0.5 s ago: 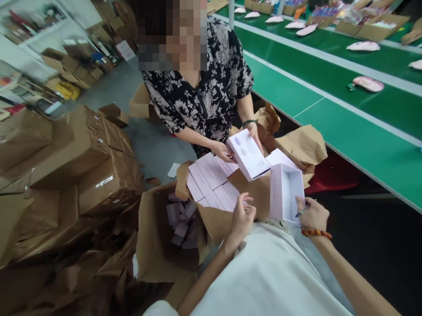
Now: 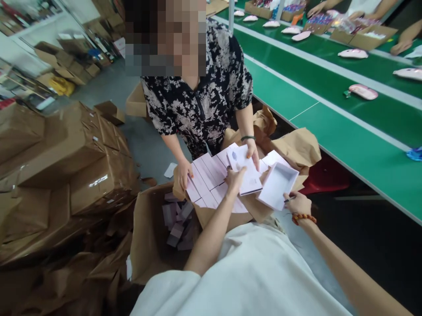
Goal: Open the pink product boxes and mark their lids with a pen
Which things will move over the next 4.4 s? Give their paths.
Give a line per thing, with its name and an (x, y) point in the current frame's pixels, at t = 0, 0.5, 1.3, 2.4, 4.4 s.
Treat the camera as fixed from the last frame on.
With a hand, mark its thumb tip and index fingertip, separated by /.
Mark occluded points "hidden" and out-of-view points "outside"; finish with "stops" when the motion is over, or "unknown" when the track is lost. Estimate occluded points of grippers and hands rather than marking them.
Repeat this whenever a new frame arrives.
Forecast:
clear pen with black cap: (290, 198) (346, 217) (345, 264) (346, 268) (291, 261)
pink product box: (230, 150) (257, 195) (271, 234) hidden (185, 259)
right hand: (280, 192)/(285, 192) (320, 188)/(297, 188) (282, 229)/(313, 262) (284, 229)/(315, 264) (261, 254)/(267, 213)

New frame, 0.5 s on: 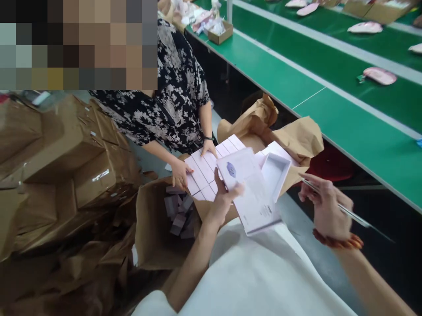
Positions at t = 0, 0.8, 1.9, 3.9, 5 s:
clear pen with black cap: (343, 209) (337, 258) (338, 262) (282, 256) (270, 232)
pink product box: (249, 191) (255, 239) hidden (169, 261) (159, 212)
left hand: (243, 184)/(222, 168) (288, 250)/(246, 193) unknown
right hand: (317, 180)/(294, 180) (276, 223)/(306, 256) (277, 224)/(307, 257) (254, 247)/(260, 208) (251, 223)/(251, 221)

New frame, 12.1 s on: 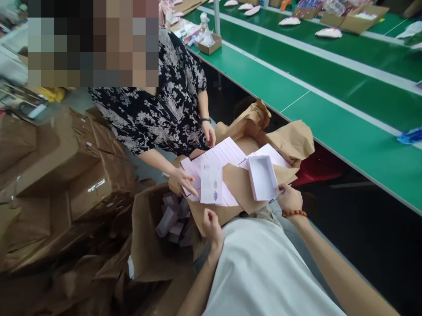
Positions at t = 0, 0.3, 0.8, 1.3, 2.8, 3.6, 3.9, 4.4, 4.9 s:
clear pen with black cap: (277, 196) (257, 205) (282, 223) (332, 262) (333, 264) (394, 279) (374, 292) (304, 278) (272, 281)
pink product box: (212, 183) (211, 180) (228, 191) (256, 224) (256, 223) (279, 222) (263, 218) (231, 202) (203, 216)
left hand: (216, 212)/(212, 217) (210, 198)/(201, 195) (229, 212)/(213, 196) (257, 257)/(235, 226) (259, 260)/(235, 228) (253, 241)/(249, 210) (209, 207)/(218, 194) (203, 209)/(220, 192) (185, 228)/(203, 220)
right hand: (272, 182)/(276, 183) (246, 188)/(248, 186) (258, 197)/(246, 202) (282, 223)/(295, 243) (284, 224)/(300, 251) (295, 218)/(333, 215) (319, 265)/(357, 256) (259, 253)/(285, 251) (237, 253)/(244, 261)

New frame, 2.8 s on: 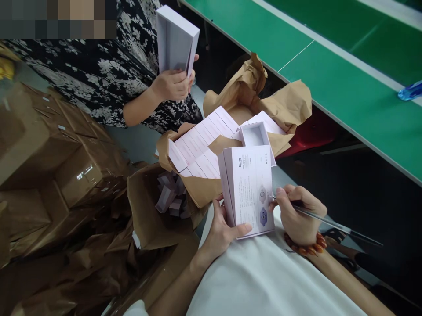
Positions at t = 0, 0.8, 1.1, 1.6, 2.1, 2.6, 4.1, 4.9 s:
clear pen with black cap: (323, 220) (401, 230) (371, 244) (295, 235) (263, 241) (246, 235) (250, 185) (312, 197)
pink product box: (248, 191) (275, 191) (255, 188) (220, 175) (188, 194) (174, 212) hidden hidden
pink product box: (177, 44) (177, 44) (177, 44) (177, 44) (177, 44) (177, 44) (219, 162) (250, 188)
left hand: (250, 224)/(228, 198) (244, 208)/(242, 180) (198, 180)/(209, 167) (191, 182)/(210, 165) (177, 204)/(196, 194) (168, 227)/(176, 221) (227, 178)/(212, 170) (265, 211)/(236, 175)
right hand: (277, 188)/(291, 212) (292, 179)/(333, 172) (314, 224)/(354, 210) (250, 218)/(277, 213) (229, 220)/(236, 227) (217, 225)/(214, 227) (231, 176)/(235, 167) (255, 177)/(268, 191)

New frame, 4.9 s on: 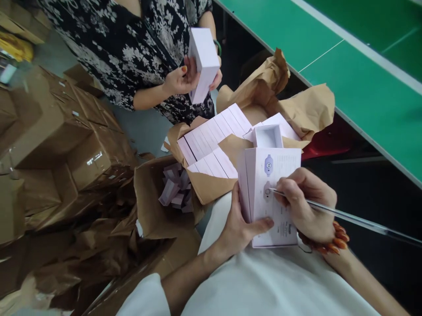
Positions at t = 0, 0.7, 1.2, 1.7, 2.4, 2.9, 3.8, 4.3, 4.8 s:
clear pen with black cap: (336, 213) (337, 220) (340, 222) (354, 224) (380, 228) (308, 229) (260, 240) (265, 230) (273, 220)
pink product box: (270, 197) (274, 203) (275, 204) (279, 194) (265, 183) (229, 173) (211, 197) (172, 206) hidden
left hand: (279, 221)/(247, 178) (285, 229)/(254, 182) (289, 230)/(257, 182) (279, 231)/(248, 182) (205, 174)/(218, 165) unknown
right hand: (272, 184)/(284, 199) (269, 192)/(291, 212) (272, 190)/(292, 213) unknown

